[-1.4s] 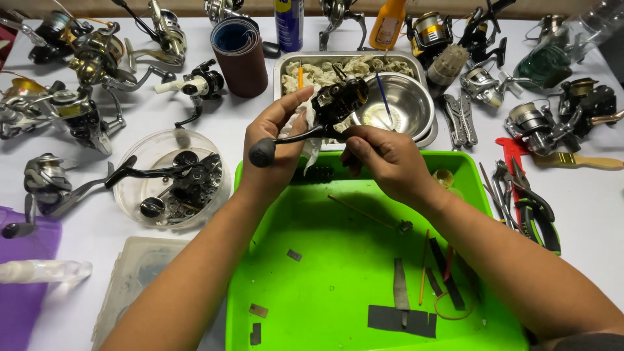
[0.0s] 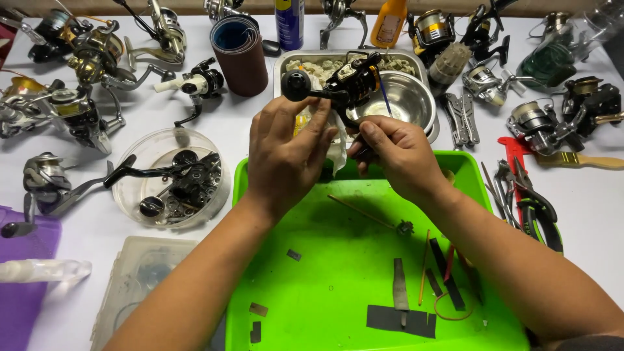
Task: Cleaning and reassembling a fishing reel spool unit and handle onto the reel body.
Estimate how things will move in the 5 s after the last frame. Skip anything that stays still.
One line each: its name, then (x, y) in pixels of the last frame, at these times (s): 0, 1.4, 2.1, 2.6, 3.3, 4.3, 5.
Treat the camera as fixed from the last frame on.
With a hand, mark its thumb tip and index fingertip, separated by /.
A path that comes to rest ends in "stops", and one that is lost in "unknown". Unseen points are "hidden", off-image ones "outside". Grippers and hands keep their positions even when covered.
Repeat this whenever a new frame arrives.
black and gold spinning reel: (349, 90) (334, 112) (342, 110) (359, 119) (349, 105) (379, 70) (366, 82)
white tissue: (334, 144) (308, 155) (312, 151) (305, 109) (322, 133) (312, 113) (293, 126)
left hand: (332, 128)/(330, 101) (316, 128)/(312, 113) (320, 126)/(317, 113) (279, 97)/(282, 82) (328, 124)/(327, 110) (289, 99)/(306, 103) (290, 105)/(289, 82)
right hand: (365, 128)/(351, 133) (353, 141)/(344, 136) (351, 145)/(340, 141) (357, 136)/(359, 144) (358, 136)/(351, 143) (385, 111)/(376, 119) (376, 120)/(368, 132)

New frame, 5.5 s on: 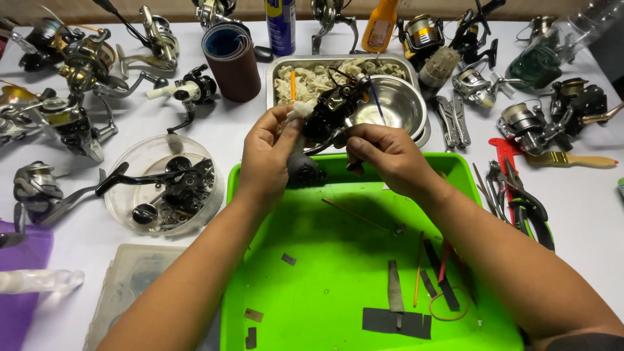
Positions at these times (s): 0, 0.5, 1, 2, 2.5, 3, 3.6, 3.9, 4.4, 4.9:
black and gold spinning reel: (333, 109) (335, 112) (335, 108) (326, 122) (335, 118) (334, 115) (337, 109) (332, 114) (331, 113) (343, 102)
white tissue: (299, 112) (313, 161) (298, 125) (298, 119) (302, 132) (292, 133) (295, 125) (289, 130) (292, 112) (308, 105)
left hand: (296, 121)/(298, 109) (318, 128)/(314, 106) (309, 123)/(307, 108) (293, 121)/(309, 114) (319, 129)/(319, 110) (316, 125)/(313, 116) (317, 121)/(311, 107) (312, 124)/(306, 120) (288, 111)/(297, 108) (318, 139)/(324, 107)
right hand: (353, 141)/(345, 148) (349, 141)/(338, 141) (351, 139)/(338, 138) (346, 147)/(333, 146) (349, 145)/(337, 147) (346, 144)/(338, 148) (350, 140)/(342, 144) (345, 141)/(339, 146) (349, 140)/(340, 146) (352, 132)/(347, 145)

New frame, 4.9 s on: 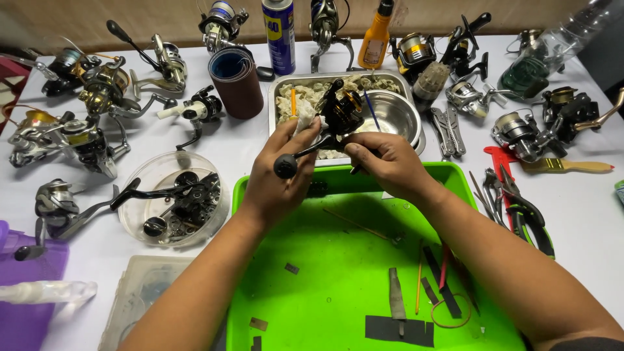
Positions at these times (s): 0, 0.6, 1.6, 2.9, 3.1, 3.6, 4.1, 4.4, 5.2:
black and gold spinning reel: (338, 115) (330, 129) (334, 125) (337, 121) (340, 119) (326, 119) (317, 135) (320, 144) (306, 118)
white tissue: (305, 119) (297, 145) (295, 139) (297, 141) (311, 165) (315, 153) (321, 162) (323, 163) (326, 165)
left hand: (315, 150)/(320, 121) (307, 142)/(306, 129) (313, 139)/(312, 134) (313, 131)/(317, 144) (327, 153)/(321, 144) (333, 150)/(321, 152) (320, 147)/(318, 142) (329, 154)/(319, 148) (349, 144)/(348, 159)
right hand: (349, 143)/(345, 155) (342, 152)/(340, 160) (344, 150)/(340, 155) (344, 151)/(336, 154) (348, 151)/(339, 155) (335, 159)/(328, 165) (328, 173)/(328, 162) (335, 172)/(341, 167) (349, 149)/(347, 131)

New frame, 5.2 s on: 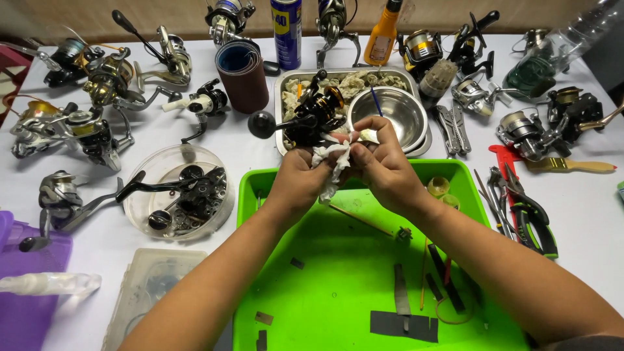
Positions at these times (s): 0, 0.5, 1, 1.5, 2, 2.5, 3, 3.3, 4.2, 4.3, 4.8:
black and gold spinning reel: (314, 113) (314, 108) (344, 118) (372, 113) (390, 100) (381, 109) (386, 112) (379, 114) (373, 135) (362, 144) (379, 143)
white tissue: (332, 161) (326, 153) (338, 166) (339, 162) (319, 145) (335, 158) (346, 163) (354, 172) (315, 133) (320, 126) (355, 133)
left hand: (357, 140)/(355, 155) (328, 141)/(330, 138) (340, 162)/(340, 157) (340, 157)/(345, 140) (307, 137)/(321, 125) (341, 147)/(353, 131) (352, 159)/(363, 151) (363, 171)/(370, 155) (302, 127)/(307, 99) (325, 133)/(333, 110) (335, 159)/(365, 125)
right hand: (356, 146)/(354, 127) (341, 159)/(334, 141) (357, 149)/(373, 108) (370, 128)/(366, 115) (406, 108)/(386, 110) (400, 116)/(369, 121) (409, 124)/(365, 106) (398, 126)/(356, 114) (379, 149)/(355, 136) (365, 161)/(350, 146) (368, 158)/(366, 152)

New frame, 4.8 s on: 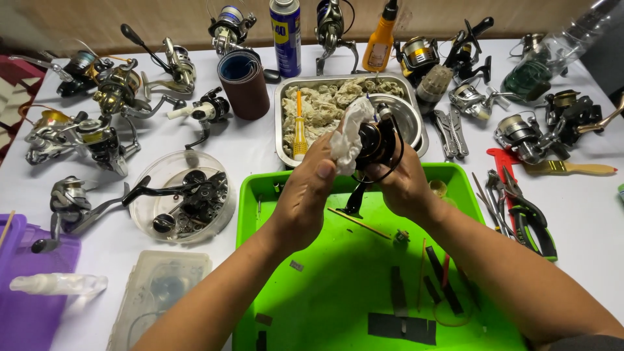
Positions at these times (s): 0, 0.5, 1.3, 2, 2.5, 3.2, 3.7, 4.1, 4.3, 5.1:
black and gold spinning reel: (373, 146) (358, 163) (362, 153) (354, 165) (365, 153) (352, 169) (345, 169) (354, 151) (356, 150) (351, 165)
white tissue: (349, 137) (342, 145) (341, 135) (341, 134) (343, 144) (323, 168) (291, 138) (330, 138) (323, 145) (311, 164)
left hand: (330, 161)/(359, 128) (327, 148)/(341, 129) (339, 159)/(336, 125) (328, 148)/(346, 133) (340, 167)/(346, 145) (325, 158)/(335, 148) (287, 130)/(289, 120) (331, 165)/(338, 117) (327, 161)/(332, 128) (338, 182)/(339, 153)
right hand: (364, 161)/(362, 155) (347, 178)/(357, 159) (348, 172)/(353, 132) (339, 181)/(352, 142) (353, 170)/(351, 140) (335, 180)/(348, 147) (341, 187)/(346, 150) (354, 173)/(356, 140) (354, 171)/(357, 140) (347, 181)/(353, 146)

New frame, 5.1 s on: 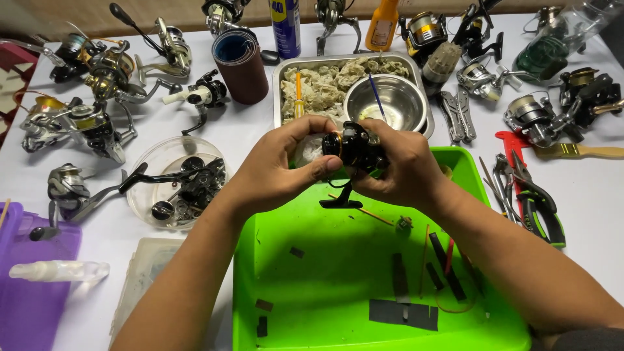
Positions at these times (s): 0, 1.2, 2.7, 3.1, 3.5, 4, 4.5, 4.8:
black and gold spinning reel: (353, 149) (352, 145) (368, 151) (371, 140) (361, 142) (355, 148) (354, 162) (351, 155)
white tissue: (310, 149) (333, 176) (338, 184) (337, 168) (334, 161) (322, 155) (319, 170) (319, 172)
left hand: (338, 167)/(340, 137) (332, 169)/(342, 117) (341, 167)/(356, 126) (333, 159)/(349, 121) (333, 155)/(343, 115) (322, 156)/(338, 137) (315, 163)/(335, 153) (321, 156)/(333, 144)
right hand: (349, 166)/(355, 130) (351, 164)/(363, 157) (368, 169)/(369, 127) (363, 159)/(373, 119) (355, 163)/(369, 124) (353, 165)/(364, 132) (354, 175)/(358, 142) (354, 169)/(364, 137)

